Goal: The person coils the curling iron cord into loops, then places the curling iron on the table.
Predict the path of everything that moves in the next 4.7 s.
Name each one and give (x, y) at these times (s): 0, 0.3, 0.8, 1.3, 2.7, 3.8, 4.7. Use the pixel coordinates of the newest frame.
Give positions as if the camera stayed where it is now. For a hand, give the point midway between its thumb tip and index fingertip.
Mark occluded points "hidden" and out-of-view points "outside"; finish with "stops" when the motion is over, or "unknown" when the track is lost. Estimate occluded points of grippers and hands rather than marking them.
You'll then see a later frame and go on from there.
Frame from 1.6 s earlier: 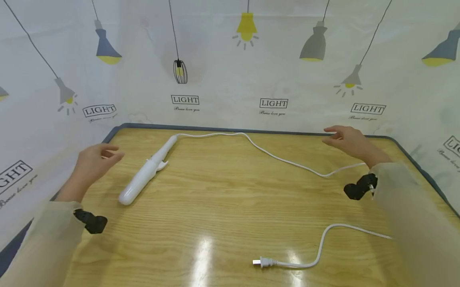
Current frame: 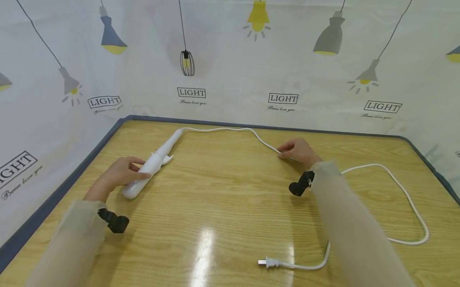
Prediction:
white curling iron with cord: (154, 163) (154, 163) (156, 164) (161, 165) (194, 168) (194, 165) (194, 146)
left hand: (154, 168) (153, 167) (155, 168) (160, 168) (190, 171) (189, 166) (190, 153)
right hand: (277, 152) (277, 152) (280, 153) (287, 157) (327, 172) (329, 167) (323, 162)

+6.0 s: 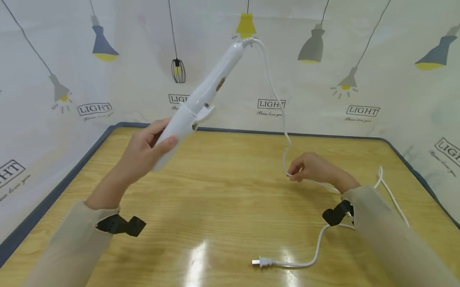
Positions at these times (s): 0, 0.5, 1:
white curling iron with cord: (198, 105) (248, 181) (243, 229)
left hand: (182, 129) (201, 187) (198, 219)
right hand: (287, 176) (283, 151) (295, 116)

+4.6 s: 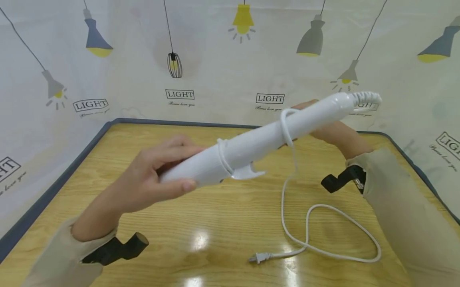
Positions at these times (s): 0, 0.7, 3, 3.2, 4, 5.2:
white curling iron with cord: (252, 147) (247, 210) (211, 110) (209, 103) (207, 99) (243, 173)
left hand: (207, 168) (202, 206) (192, 131) (191, 127) (189, 128) (200, 182)
right hand: (281, 127) (282, 110) unknown

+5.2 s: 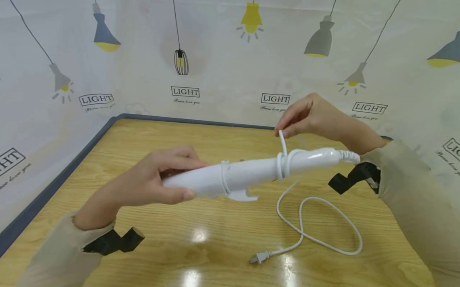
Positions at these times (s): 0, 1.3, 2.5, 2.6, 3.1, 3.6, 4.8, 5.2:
white curling iron with cord: (249, 173) (249, 213) (228, 126) (228, 120) (235, 110) (248, 125) (254, 218) (246, 198)
left hand: (207, 181) (210, 206) (205, 146) (206, 143) (208, 141) (214, 155) (213, 209) (212, 195)
right hand: (277, 135) (256, 156) (269, 129) (271, 128) (282, 125) (282, 137) (275, 183) (268, 172)

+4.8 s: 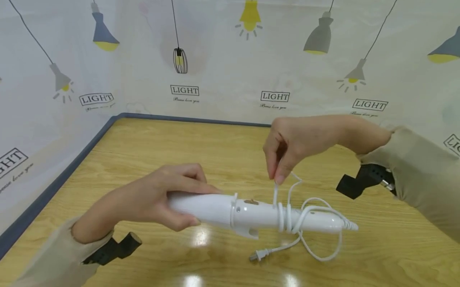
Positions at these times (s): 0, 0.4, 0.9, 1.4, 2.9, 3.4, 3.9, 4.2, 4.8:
white curling iron with cord: (252, 215) (244, 196) (229, 157) (232, 130) (260, 170) (256, 212) (251, 211) (247, 195) (234, 163)
left hand: (211, 206) (211, 193) (209, 165) (207, 150) (219, 182) (211, 205) (215, 206) (219, 195) (217, 170)
right hand: (273, 180) (266, 170) (260, 141) (257, 130) (292, 167) (280, 192) (269, 194) (265, 178) (258, 155)

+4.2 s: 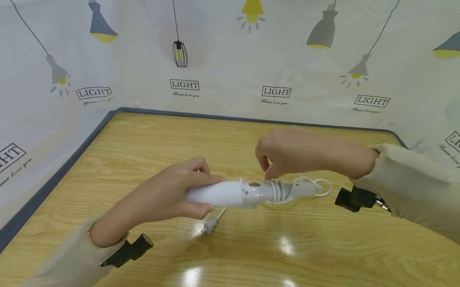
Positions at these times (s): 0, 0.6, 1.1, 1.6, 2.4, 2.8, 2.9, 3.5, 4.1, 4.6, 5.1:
white curling iron with cord: (249, 193) (236, 160) (234, 129) (239, 125) (268, 167) (271, 202) (271, 209) (257, 187) (238, 155) (238, 155) (239, 141)
left hand: (220, 193) (218, 167) (210, 149) (213, 149) (230, 180) (229, 201) (228, 204) (226, 189) (218, 165) (218, 164) (216, 156)
right hand: (267, 176) (260, 152) (257, 135) (272, 141) (282, 154) (281, 173) (280, 177) (271, 164) (260, 145) (284, 144) (275, 148)

